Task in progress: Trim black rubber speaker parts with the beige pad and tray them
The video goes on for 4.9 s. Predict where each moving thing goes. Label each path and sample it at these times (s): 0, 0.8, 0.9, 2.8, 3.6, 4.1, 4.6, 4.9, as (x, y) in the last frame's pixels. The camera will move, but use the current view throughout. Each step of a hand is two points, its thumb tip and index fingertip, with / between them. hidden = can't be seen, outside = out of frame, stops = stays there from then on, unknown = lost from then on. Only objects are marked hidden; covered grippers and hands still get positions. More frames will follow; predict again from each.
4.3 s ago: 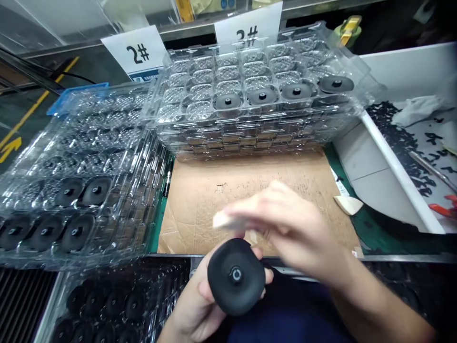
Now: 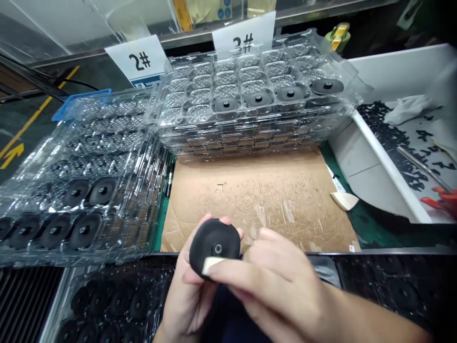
black rubber speaker part: (216, 250) (227, 243) (228, 242) (237, 247) (227, 240) (219, 253) (227, 271) (225, 258)
beige wedge-shaped pad: (214, 266) (219, 247) (220, 245) (193, 288) (199, 255) (237, 244) (190, 252) (249, 201)

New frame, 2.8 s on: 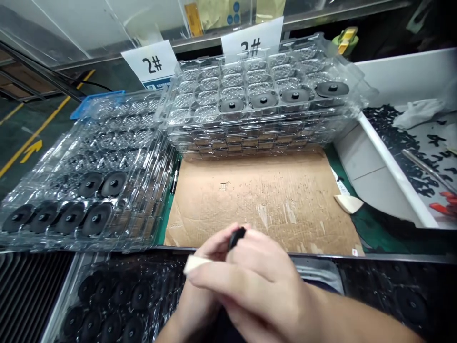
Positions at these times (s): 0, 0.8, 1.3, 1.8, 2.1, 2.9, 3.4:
black rubber speaker part: (237, 238) (232, 235) (227, 248) (231, 273) (235, 260) (242, 252) (246, 249)
beige wedge-shaped pad: (196, 266) (206, 241) (242, 236) (194, 243) (252, 200) stops
left hand: (243, 250)/(243, 230) (219, 244)/(223, 217) (210, 244)/(221, 218) (220, 245)/(233, 218) (200, 250)/(228, 221) (232, 265)/(198, 214) (252, 268)/(199, 214)
right hand: (222, 275)/(194, 260) (241, 268)/(219, 245) (251, 248)/(228, 229) (230, 237)/(206, 228) (258, 198)/(250, 187) (259, 212)/(250, 209) (262, 233)/(255, 223)

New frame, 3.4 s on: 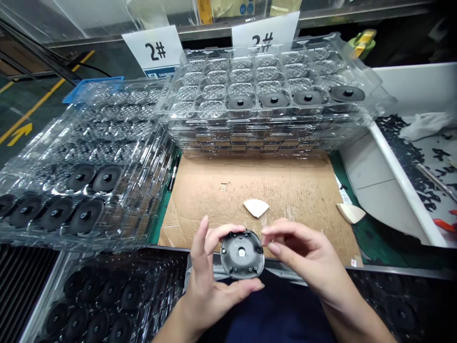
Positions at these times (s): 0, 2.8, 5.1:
black rubber speaker part: (242, 253) outside hidden
right hand: (267, 245)/(259, 234) outside (401, 228)/(422, 151)

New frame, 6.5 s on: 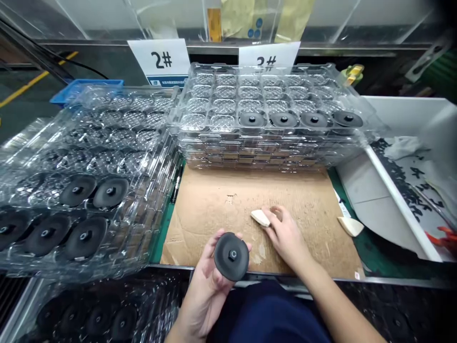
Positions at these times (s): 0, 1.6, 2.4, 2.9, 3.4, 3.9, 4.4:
beige wedge-shaped pad: (261, 218) (325, 266) (274, 246) (296, 222) (275, 256) (268, 245) (272, 249)
black rubber speaker part: (231, 256) hidden (280, 304) (259, 279) (251, 263) (248, 257) (247, 266)
right hand: (266, 222)/(262, 209) (366, 302)/(328, 284) (283, 247)/(272, 229) (294, 234)/(284, 216) (297, 272)/(268, 259) (279, 243)/(267, 230) (287, 275)/(263, 249)

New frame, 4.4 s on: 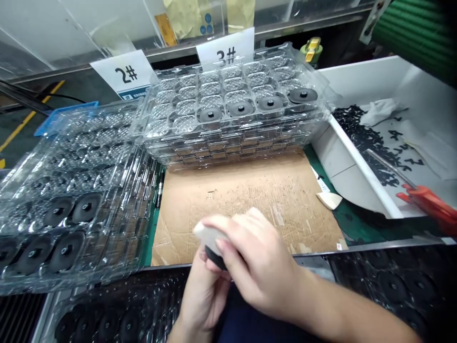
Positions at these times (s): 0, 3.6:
beige wedge-shaped pad: (208, 235) (216, 218)
left hand: (214, 248)/(214, 225) (194, 273)/(220, 236)
right hand: (223, 257)/(203, 236) (232, 225)/(213, 222)

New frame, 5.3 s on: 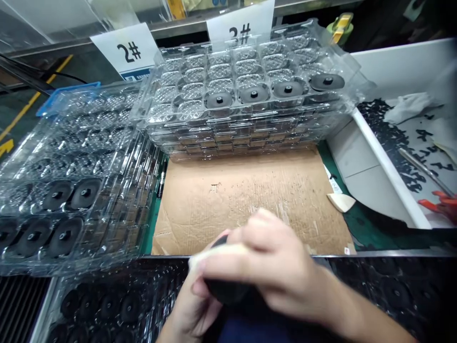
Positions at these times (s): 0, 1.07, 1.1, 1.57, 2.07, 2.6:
beige wedge-shaped pad: (200, 259) (227, 223) (238, 214) (238, 224) (202, 280) (243, 221)
black rubber speaker part: hidden (222, 256) (219, 255) (220, 244) (210, 259) (204, 282)
right hand: (241, 256)/(211, 258) (245, 225)/(221, 224) (249, 220)/(228, 217) (248, 233)/(234, 214) (225, 292)/(196, 275) (254, 224)/(246, 212)

